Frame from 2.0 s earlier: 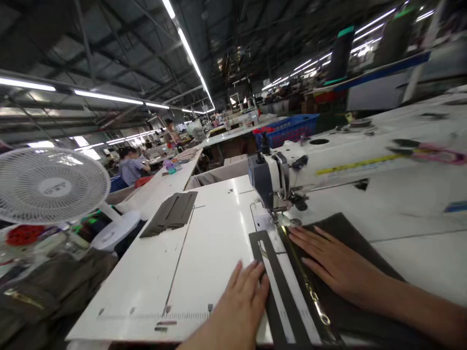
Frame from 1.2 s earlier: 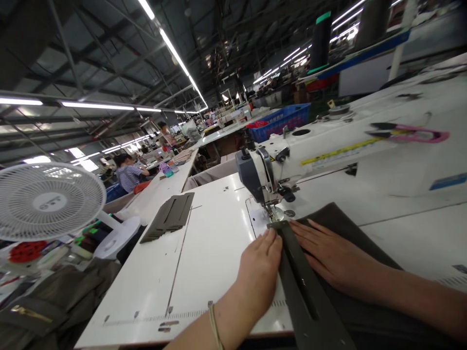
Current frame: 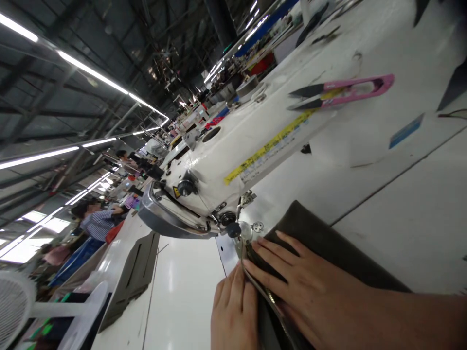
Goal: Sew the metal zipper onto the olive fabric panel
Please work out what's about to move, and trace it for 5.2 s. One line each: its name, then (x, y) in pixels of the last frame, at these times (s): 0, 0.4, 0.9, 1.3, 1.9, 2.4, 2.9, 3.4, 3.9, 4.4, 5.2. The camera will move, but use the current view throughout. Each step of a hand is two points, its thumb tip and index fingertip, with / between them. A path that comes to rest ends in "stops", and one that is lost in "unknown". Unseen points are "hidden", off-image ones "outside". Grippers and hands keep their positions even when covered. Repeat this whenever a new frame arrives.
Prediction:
olive fabric panel with metal zipper: (325, 272) (328, 284) (327, 282) (294, 252) (300, 239) (292, 252) (301, 252) (301, 261) (307, 269) stops
olive slotted facing strip: (269, 316) (273, 313) (278, 315) (264, 285) (264, 276) (261, 282) (270, 288) (266, 289) (260, 280) (255, 280) (256, 278)
left hand: (250, 296)/(256, 273) (245, 297)/(257, 279) (256, 295)/(260, 279) (247, 263)/(252, 260) (242, 265)/(251, 259) (244, 264)/(251, 260) (252, 263)/(252, 255) (247, 270)/(251, 256) (259, 303)/(265, 288) (256, 304)/(264, 292) (262, 298)/(266, 286)
right hand: (269, 299)/(243, 268) (286, 299)/(246, 274) (284, 300)/(246, 281) (273, 274)/(236, 261) (282, 270)/(250, 258) (273, 272)/(235, 257) (271, 268)/(241, 252) (283, 321)/(259, 304) outside outside/(280, 349) outside

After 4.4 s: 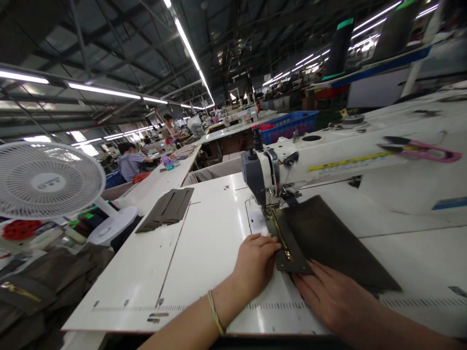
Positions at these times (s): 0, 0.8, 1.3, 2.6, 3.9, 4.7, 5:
olive fabric panel with metal zipper: (330, 243) (328, 244) (319, 230) (309, 216) (306, 219) (311, 215) (313, 213)
olive slotted facing strip: (283, 238) (283, 238) (279, 226) (275, 217) (280, 223) stops
left hand: (276, 253)/(285, 249) (279, 253)/(284, 248) (275, 237)/(280, 236) (270, 237)/(274, 226) (272, 235)/(282, 229) (272, 237)/(282, 231) (272, 239)/(282, 231)
right hand: (309, 286)/(289, 277) (310, 286)/(292, 284) (305, 259)/(287, 262) (282, 236)/(277, 234) (287, 217)/(287, 221) (284, 211)/(285, 213) unknown

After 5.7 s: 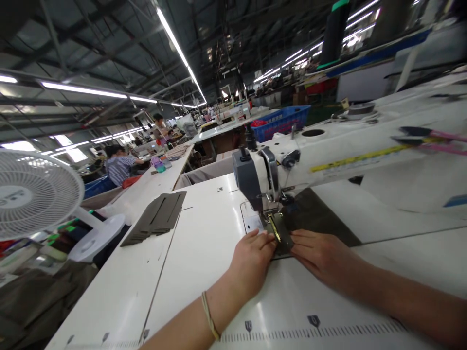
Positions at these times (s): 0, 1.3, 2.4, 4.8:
olive fabric panel with metal zipper: (312, 222) (305, 210) (302, 211) (330, 255)
olive slotted facing strip: (277, 228) (274, 220) (273, 222) (313, 224)
left hand: (274, 250)/(279, 246) (267, 235)/(272, 234) stops
right hand: (292, 251)/(285, 255) (290, 226)/(281, 235) (288, 226)/(281, 231) unknown

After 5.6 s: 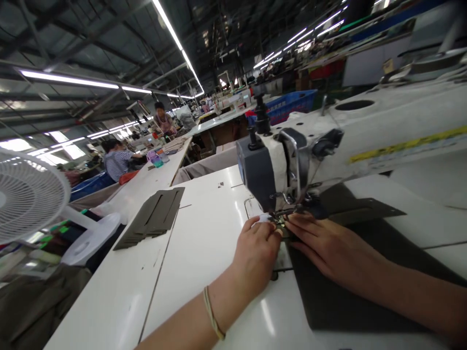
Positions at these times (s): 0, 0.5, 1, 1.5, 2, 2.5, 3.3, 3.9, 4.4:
olive fabric panel with metal zipper: (350, 262) (363, 264) (355, 256) (354, 253) (339, 259) (360, 327) (353, 286) (346, 229) (359, 284)
olive slotted facing strip: (339, 214) (342, 214) (336, 211) (332, 210) (336, 225) (347, 253) (337, 248) (321, 235) (303, 283)
left hand: (277, 240)/(282, 237) (280, 235)/(284, 236) (277, 232)/(279, 234) (274, 233)/(276, 234) (271, 240)/(278, 239) (286, 265)/(299, 265) (297, 238)/(296, 241) (276, 251)/(287, 257) (282, 263)/(288, 255)
right hand: (300, 238)/(287, 227) (298, 236)/(286, 226) (295, 232)/(284, 225) (293, 232)/(280, 225) (330, 244)/(317, 222) (360, 257)/(345, 273) outside/(293, 343) (333, 247)/(323, 232) unknown

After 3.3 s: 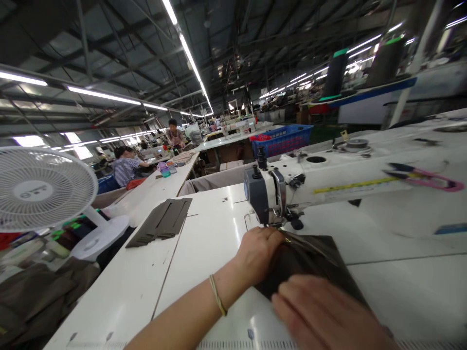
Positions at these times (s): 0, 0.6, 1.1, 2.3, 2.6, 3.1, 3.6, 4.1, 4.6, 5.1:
olive fabric panel with metal zipper: (314, 272) (320, 241) (326, 282) (330, 284) (330, 280) (344, 283) (334, 272) (332, 275) (333, 271) (325, 256)
olive slotted facing strip: (306, 248) (302, 245) (287, 282) (294, 283) (293, 280) (299, 288) (298, 282) (291, 279) (290, 275) (287, 259)
left hand: (283, 244)/(283, 247) (268, 253)/(276, 258) (272, 266)/(277, 260) (267, 255)/(272, 252) (274, 251)/(281, 248) (277, 253)/(284, 252) (274, 252)/(280, 248) (280, 274)/(285, 267) (280, 274)/(285, 265) (277, 257)/(281, 253)
right hand: (289, 304)/(273, 301) (312, 257)/(306, 245) unknown

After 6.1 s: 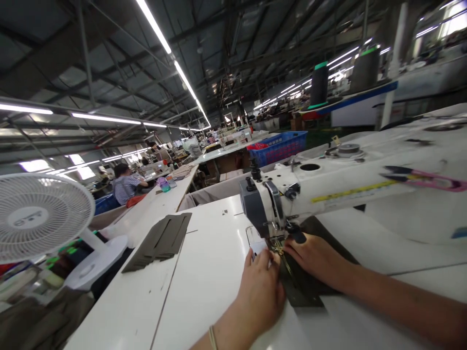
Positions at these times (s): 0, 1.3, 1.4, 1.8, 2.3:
olive fabric panel with metal zipper: (321, 261) (325, 257) (325, 254) (318, 248) (315, 247)
olive slotted facing strip: (290, 267) (285, 258) (284, 254) (281, 249) (282, 256)
left hand: (278, 287)/(282, 259) (288, 288)/(296, 283) (286, 283)/(294, 280) (281, 267)/(289, 266) (280, 276)/(286, 275)
right hand: (286, 244)/(287, 251) (311, 291)/(287, 276) (310, 289)/(285, 274) (300, 271)/(280, 262) (306, 271)/(288, 265)

